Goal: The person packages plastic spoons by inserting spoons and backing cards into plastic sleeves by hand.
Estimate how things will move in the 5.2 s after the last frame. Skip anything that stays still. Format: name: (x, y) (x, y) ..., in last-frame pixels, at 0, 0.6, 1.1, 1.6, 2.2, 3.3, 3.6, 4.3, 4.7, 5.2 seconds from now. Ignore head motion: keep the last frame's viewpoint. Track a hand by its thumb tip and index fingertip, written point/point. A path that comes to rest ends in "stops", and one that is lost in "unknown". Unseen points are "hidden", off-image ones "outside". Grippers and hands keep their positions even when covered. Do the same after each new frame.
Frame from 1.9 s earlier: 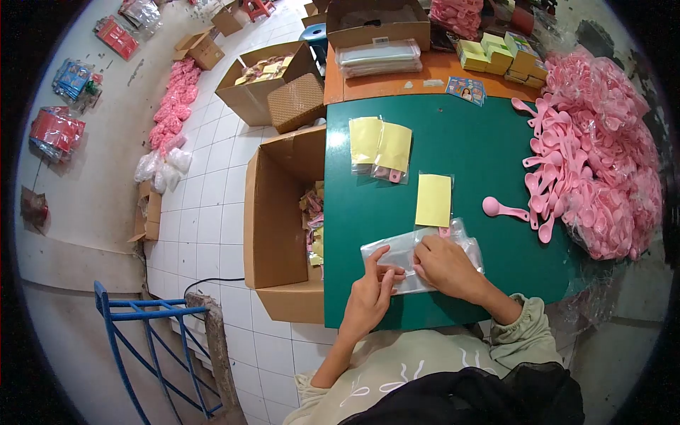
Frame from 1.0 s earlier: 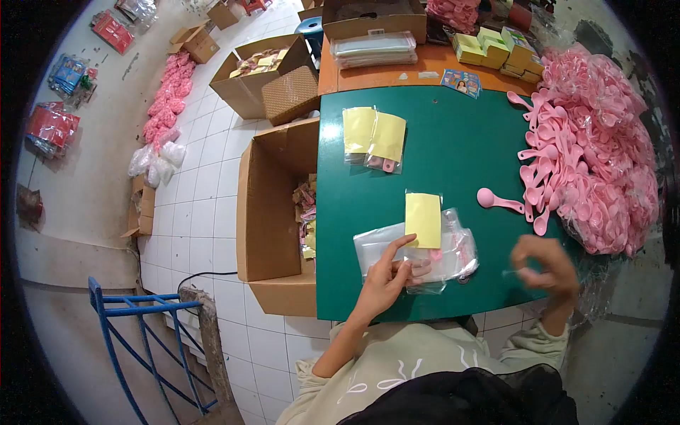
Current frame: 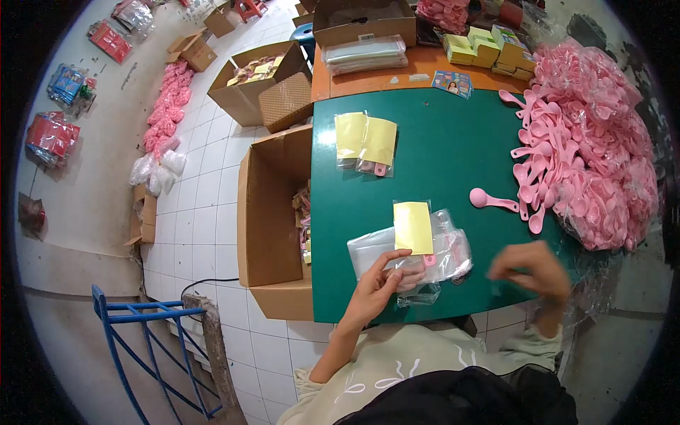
clear packet with yellow card and pink spoon: (413, 236) (416, 244) (418, 250) (418, 252) (422, 250) (374, 145) stops
pink plastic spoon: (492, 201) (492, 201) (492, 201) (492, 201) (492, 201) (473, 237) (482, 226) (465, 208) (463, 212) (452, 206)
clear plastic sleeve: hidden hidden hidden hidden hidden (417, 253) (418, 234) (411, 239) (407, 243) (407, 245)
left hand: (403, 271)/(411, 251) (399, 278)/(412, 266) (408, 289)/(406, 284) (408, 284)/(401, 279) (412, 282)/(411, 249) (432, 235)/(429, 226) (427, 221)/(424, 204) (431, 226)/(426, 207) (425, 231)/(421, 204) (423, 229)/(421, 200)
right hand: (505, 279)/(496, 273) (438, 279)/(438, 263) (441, 278)/(442, 273) (442, 268)/(446, 267) (447, 271)/(443, 245) (498, 233)/(502, 225) (509, 222)/(512, 217) (493, 196)/(505, 184) (491, 199)/(504, 187) (477, 185)/(489, 171)

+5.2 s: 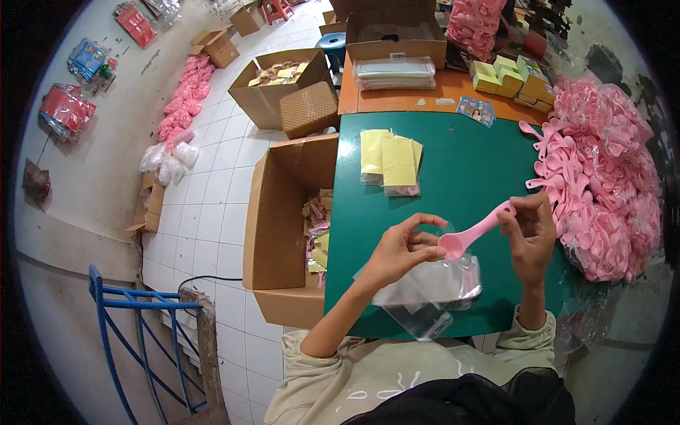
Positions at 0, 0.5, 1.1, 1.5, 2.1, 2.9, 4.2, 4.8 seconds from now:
pink plastic spoon: (473, 233) (465, 244) (423, 243) (408, 235) (415, 235) hidden hidden hidden
clear plastic sleeve: (427, 266) (429, 268) (425, 237) (418, 221) (426, 231) (437, 260) (424, 246) (423, 253)
picture card with yellow back: hidden hidden hidden (475, 111) (469, 186) (450, 253) (424, 235) (423, 245)
left hand: (444, 252)/(443, 224) (452, 258)/(452, 231) (434, 204)/(442, 213) (414, 194)/(426, 198) (426, 200)/(435, 201) (450, 247)/(446, 215) (403, 285)/(403, 258) (411, 287)/(413, 257)
right hand: (499, 215)/(511, 203) (486, 222)/(496, 212) (460, 235)/(451, 208) (482, 115)/(488, 104) (490, 181)/(477, 162) (458, 257)/(460, 243) (429, 298)/(427, 284) (417, 311)/(420, 303)

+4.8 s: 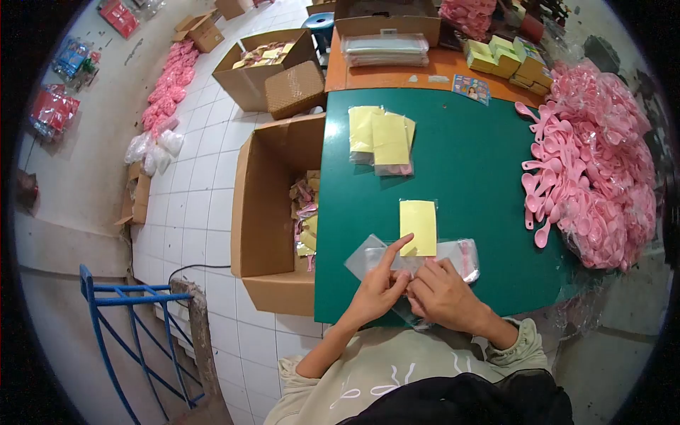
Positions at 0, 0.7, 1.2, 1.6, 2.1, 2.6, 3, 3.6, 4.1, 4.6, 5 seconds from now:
pink plastic spoon: hidden (435, 256) (442, 269) (444, 276) (442, 274) (433, 246) (394, 199) stops
clear plastic sleeve: (418, 236) (420, 237) (426, 250) (422, 250) (421, 248) (409, 223) (375, 174) stops
picture card with yellow back: (418, 227) (420, 225) (425, 240) (422, 245) (419, 242) (408, 218) (374, 170) stops
pink plastic spoon: hidden hidden hidden hidden hidden hidden hidden (514, 189) (512, 188) (465, 231) (457, 238)
clear plastic sleeve: hidden hidden hidden hidden hidden hidden (425, 290) (420, 246) (424, 239) (421, 249) (417, 251)
left hand: (406, 273)/(408, 240) (414, 281)/(425, 266) (411, 288)/(416, 275) (417, 284)/(413, 280) (417, 285)/(413, 269) (409, 263)/(407, 226) (429, 290)/(439, 271) (428, 232)/(435, 220) (433, 229)/(430, 219) (433, 235)/(430, 223) (429, 236)/(431, 215)
right hand: (413, 298)/(417, 290) (582, 243)/(597, 224) (452, 282)/(456, 273) (451, 272)/(453, 270) (451, 266)/(448, 252) (465, 257)/(466, 227) (542, 213)/(552, 200) (521, 195)/(526, 189) (513, 197)/(513, 187) (481, 234)/(478, 227) (470, 240)/(467, 232)

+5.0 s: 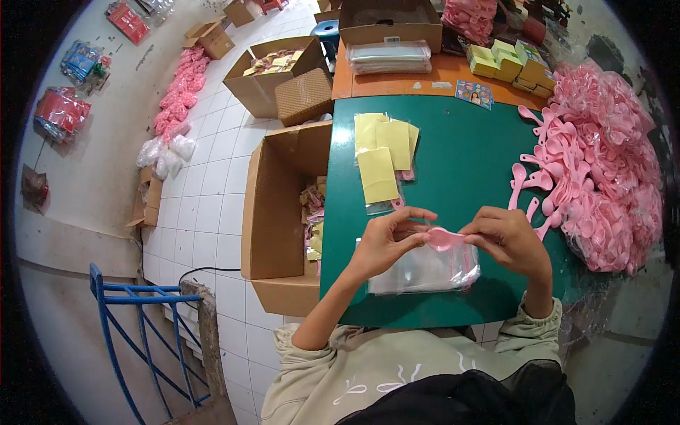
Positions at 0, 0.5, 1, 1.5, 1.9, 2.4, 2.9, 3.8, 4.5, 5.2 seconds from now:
pink plastic spoon: (455, 239) (455, 237) (452, 233) (427, 236) (400, 235) (401, 239) (411, 249) (430, 270) (441, 272) hidden
clear plastic sleeve: (416, 253) (417, 255) (424, 256) (424, 236) (411, 217) (415, 219) (421, 241) (436, 259) (446, 263) (427, 225)
picture card with yellow back: hidden hidden hidden hidden (470, 89) (476, 96) (468, 214) (444, 250) (440, 260) (430, 215)
left hand: (428, 238)/(431, 218) (434, 246)/(436, 230) (438, 236)/(438, 238) (426, 211)/(442, 222) (405, 184)/(426, 192) (412, 193)/(430, 201) (426, 215)/(438, 217) (444, 247)/(424, 188) (410, 277)/(409, 220) (390, 279)/(390, 257)
right hand: (468, 242)/(465, 234) (466, 234)/(465, 228) (460, 230)/(467, 197) (462, 232)/(461, 201) (467, 95)/(468, 98) (477, 103)/(477, 91) (487, 215)/(471, 187) (441, 254)/(443, 242) (468, 256)/(469, 247) (426, 277)/(426, 263)

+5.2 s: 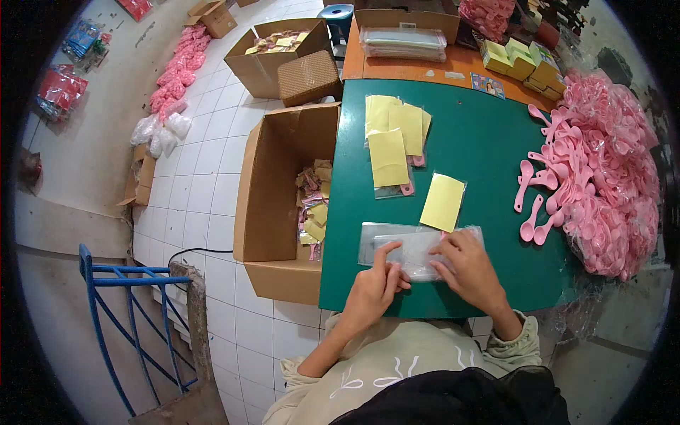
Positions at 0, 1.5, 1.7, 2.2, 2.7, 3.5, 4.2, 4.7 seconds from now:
pink plastic spoon: hidden (431, 264) (435, 267) (444, 284) (440, 291) (432, 216) (420, 160) (420, 160)
clear plastic sleeve: (439, 212) (422, 245) (424, 248) (431, 259) (426, 261) (414, 180) (400, 137) (400, 137)
picture card with yellow back: (442, 203) (424, 230) (424, 233) (430, 252) (425, 257) (414, 175) (398, 134) (398, 134)
pink plastic spoon: (531, 220) (531, 220) (531, 220) (531, 220) (531, 220) (531, 220) (504, 229) (499, 215)
left hand: (398, 266)/(399, 244) (407, 275)/(423, 261) (413, 278)/(428, 269) (422, 300)/(426, 291) (418, 297)/(412, 294) (411, 221)/(398, 179) (446, 235)/(442, 228) (447, 225)/(449, 218)
right hand: (435, 267)/(436, 252) (636, 226)/(633, 219) (621, 225)/(631, 211) (453, 298)/(458, 290) (449, 285)/(454, 282) (499, 229)/(500, 208) (524, 218)/(530, 201) (526, 213)/(536, 203)

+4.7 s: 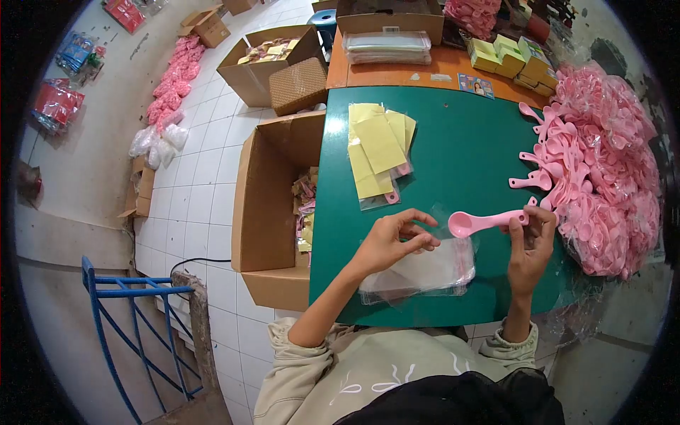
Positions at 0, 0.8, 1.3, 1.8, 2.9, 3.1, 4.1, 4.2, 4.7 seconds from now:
pink plastic spoon: (486, 222) (473, 236) (468, 239) (460, 244) (409, 237) (414, 234) (420, 282) (424, 290) (408, 297)
clear plastic sleeve: (420, 250) (422, 262) (425, 266) (429, 270) (423, 222) (425, 221) (429, 275) (431, 284) (430, 295)
picture card with yellow back: (476, 86) (476, 86) (476, 86) (476, 86) (473, 86) (478, 90) (458, 264) (448, 277) (434, 290)
left hand: (430, 235)/(433, 227) (433, 238)/(432, 242) (437, 244)/(442, 247) (437, 244)/(445, 252) (413, 195)/(430, 204) (416, 197)/(432, 206) (442, 262)/(443, 214) (442, 278)/(440, 221) (392, 297)/(383, 237)
right hand: (514, 220)/(524, 209) (499, 230)/(511, 214) (489, 227)/(503, 209) (481, 232)/(499, 214) (477, 87)/(482, 76) (477, 95)/(480, 84) (460, 266)/(457, 243) (458, 285)/(446, 267) (450, 299)/(447, 286)

